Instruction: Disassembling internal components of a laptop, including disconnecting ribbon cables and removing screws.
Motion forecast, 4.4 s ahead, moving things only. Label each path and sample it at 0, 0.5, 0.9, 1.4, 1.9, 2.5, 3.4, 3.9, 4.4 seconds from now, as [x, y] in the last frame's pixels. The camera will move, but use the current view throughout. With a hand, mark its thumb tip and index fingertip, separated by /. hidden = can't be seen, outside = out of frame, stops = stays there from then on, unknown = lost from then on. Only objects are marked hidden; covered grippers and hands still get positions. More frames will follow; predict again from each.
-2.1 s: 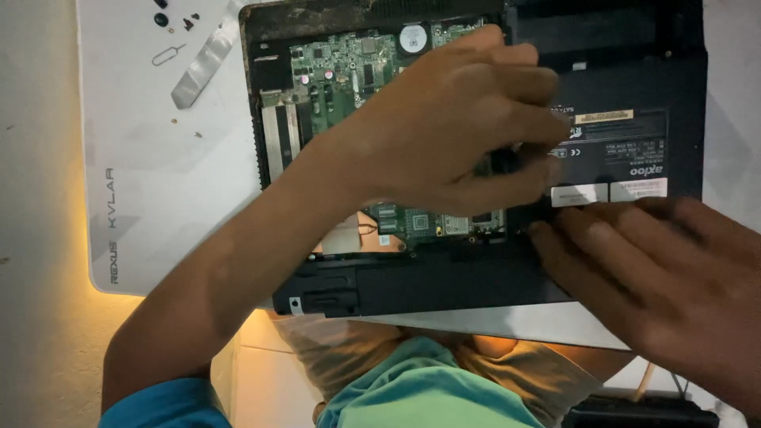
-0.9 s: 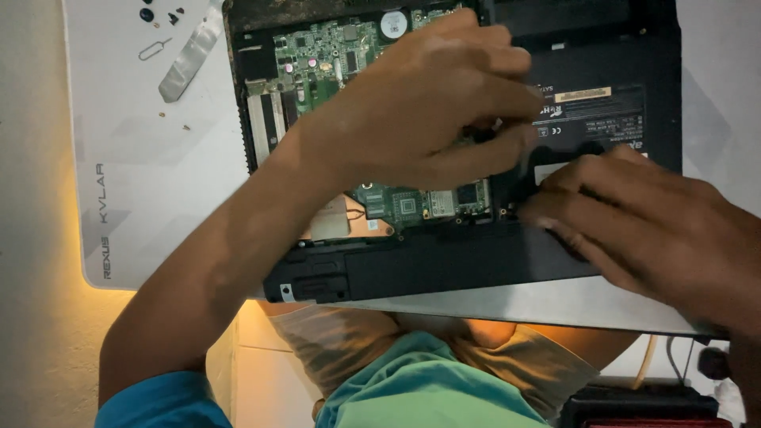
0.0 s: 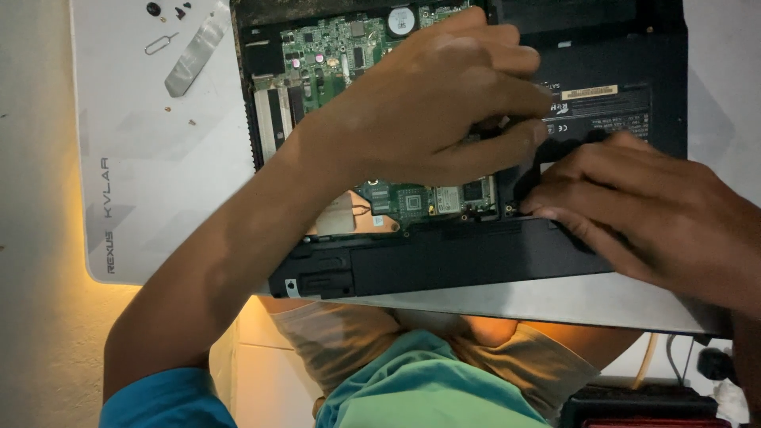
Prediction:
yellow ribbon cable with white connector: hidden hidden hidden [560, 202] [570, 200] [574, 202] [580, 205] [580, 198] [572, 199]
left hand: [540, 124]/[532, 122] [537, 125]/[527, 121] [491, 207]/[488, 198] [485, 218]/[503, 203] [478, 227]/[501, 214] [455, 244]/[516, 206] [478, 248]/[553, 207] [448, 243]/[531, 214] [453, 243]/[522, 218]
right hand: [577, 223]/[538, 210] [564, 217]/[554, 197] [558, 221]/[549, 199] [560, 222]/[563, 184] [565, 213]/[564, 178] [548, 216]/[564, 181] [561, 219]/[569, 180] [575, 224]/[560, 196] [572, 216]/[562, 200]

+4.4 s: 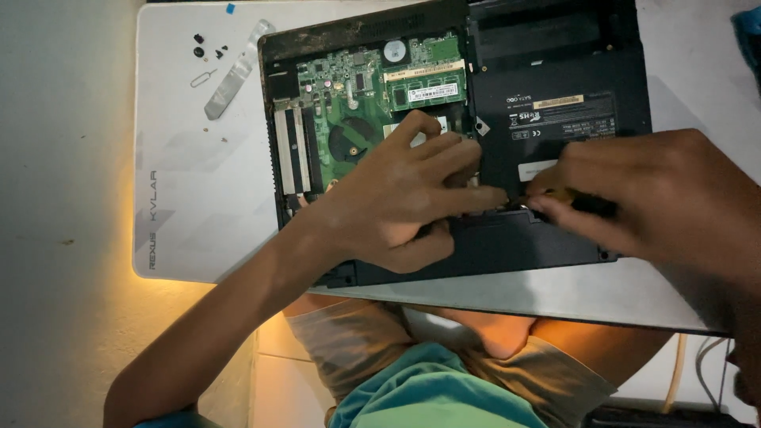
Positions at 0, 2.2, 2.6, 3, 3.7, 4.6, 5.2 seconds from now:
blue and black screwdriver: hidden hidden [563, 215] [572, 189] [594, 150] [573, 177] [541, 194]
yellow ribbon cable with white connector: [559, 195] [555, 179] [527, 190] [538, 189] [555, 193] [594, 190] [529, 189]
left hand: [439, 226]/[497, 202] [470, 253]/[499, 190] [465, 244]/[499, 188] [509, 215]/[516, 188] [522, 218]/[529, 206] [525, 208]/[519, 204] [501, 201]/[519, 187]

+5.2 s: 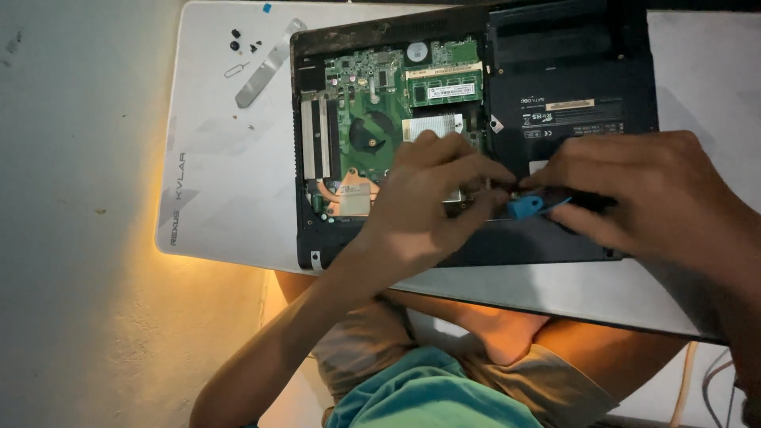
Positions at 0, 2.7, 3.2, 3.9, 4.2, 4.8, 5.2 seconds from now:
blue and black screwdriver: [537, 204] [718, 193] [673, 212] [743, 260] [671, 214] [672, 226] [674, 231]
yellow ribbon cable with white connector: [523, 194] [550, 189] [551, 194] [549, 180] [557, 198] [570, 205] [547, 200]
left hand: [494, 198]/[510, 184] [502, 173]/[496, 183] [502, 180]/[503, 178] [497, 177]/[488, 180] [505, 185]/[494, 184] [497, 190]/[497, 191] [489, 191]/[498, 189]
right hand: [578, 214]/[544, 183] [739, 212]/[718, 209] [660, 234]/[640, 203] outside [602, 230]/[611, 206] [604, 261]/[605, 210] [592, 242]/[614, 202]

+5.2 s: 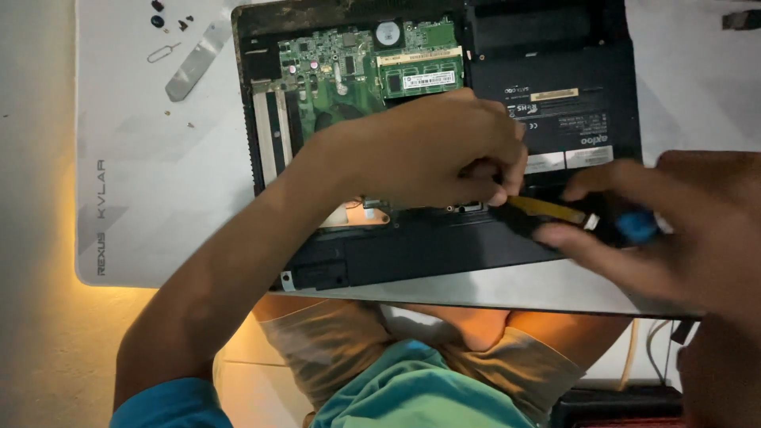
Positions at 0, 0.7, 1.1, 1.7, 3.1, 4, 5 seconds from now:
blue and black screwdriver: [635, 226] [663, 171] [667, 170] [641, 165] [630, 178] [637, 277] [674, 238]
yellow ribbon cable with white connector: [551, 210] [556, 202] [554, 199] [550, 198] [552, 218] [548, 213] [572, 191]
left hand: [486, 198]/[498, 197] [493, 196]/[498, 191] [492, 195]/[491, 189] [493, 187]/[486, 182] [491, 189]/[483, 197] [498, 189]/[495, 194] [522, 184]/[523, 179]
right hand: [565, 237]/[581, 196] outside/[710, 128] [625, 177]/[651, 153] [609, 157]/[624, 148] [584, 185]/[601, 168] [593, 250]/[614, 242] [603, 224]/[607, 196]

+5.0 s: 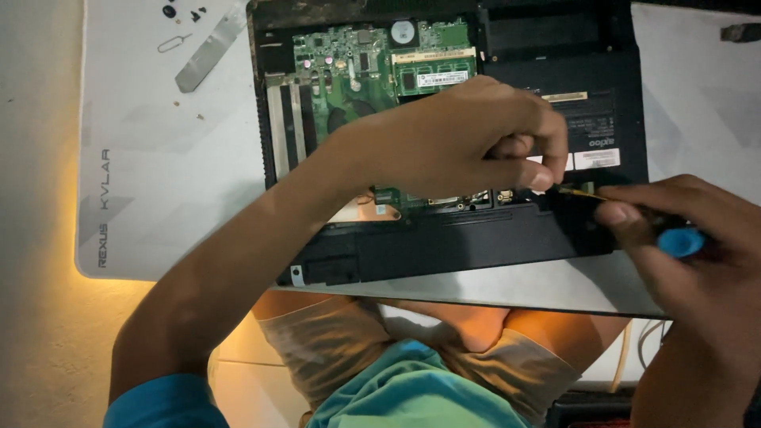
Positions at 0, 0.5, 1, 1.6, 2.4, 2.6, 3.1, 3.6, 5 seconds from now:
blue and black screwdriver: [678, 240] [707, 246] [663, 227] [715, 186] [698, 248] [689, 259] [688, 278] [666, 288] [660, 291]
yellow ribbon cable with white connector: [583, 194] [606, 187] [602, 186] [596, 186] [578, 200] [569, 206] [566, 215] [558, 213] [557, 218]
left hand: [539, 186]/[540, 180] [541, 186]/[532, 179] [540, 195]/[554, 166] [525, 190]/[515, 180] [533, 191]/[559, 183] [533, 205]/[543, 194] [535, 181]/[534, 182] [525, 178]/[524, 186] [518, 179]/[524, 188]
right hand: [608, 227]/[612, 200] [630, 211]/[640, 191] [617, 225]/[595, 189] [624, 164]/[636, 157] [608, 236]/[615, 198] [616, 250]/[610, 207] [619, 262]/[604, 242] [613, 275]/[600, 234] [623, 293]/[598, 240]

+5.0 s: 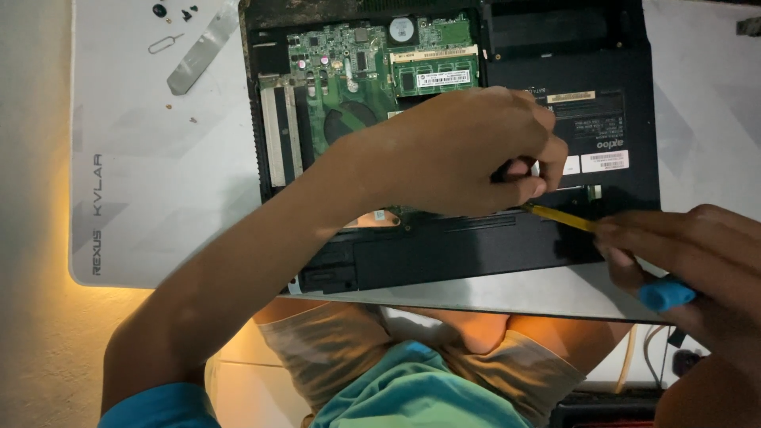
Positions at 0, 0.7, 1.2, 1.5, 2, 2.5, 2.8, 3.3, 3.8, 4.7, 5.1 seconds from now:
blue and black screwdriver: [668, 294] [660, 293] [668, 278] [667, 239] [665, 178] [659, 181] [667, 184] [657, 199] [655, 197] [654, 210] [648, 214]
yellow ribbon cable with white connector: [562, 218] [570, 219] [573, 206] [578, 205] [581, 202] [579, 199] [582, 191] [576, 194] [575, 188] stops
left hand: [525, 180]/[531, 190] [529, 209]/[525, 208] [525, 206]/[524, 208] [522, 198]/[518, 201] [525, 197]/[523, 196] [525, 200]/[516, 198] [530, 199]/[522, 193] [530, 199]/[518, 194] [530, 198]/[522, 185] [530, 199]/[518, 193] [521, 198]/[517, 196]
right hand: [629, 295]/[605, 241] [616, 287]/[607, 240] [617, 263]/[606, 224] unknown

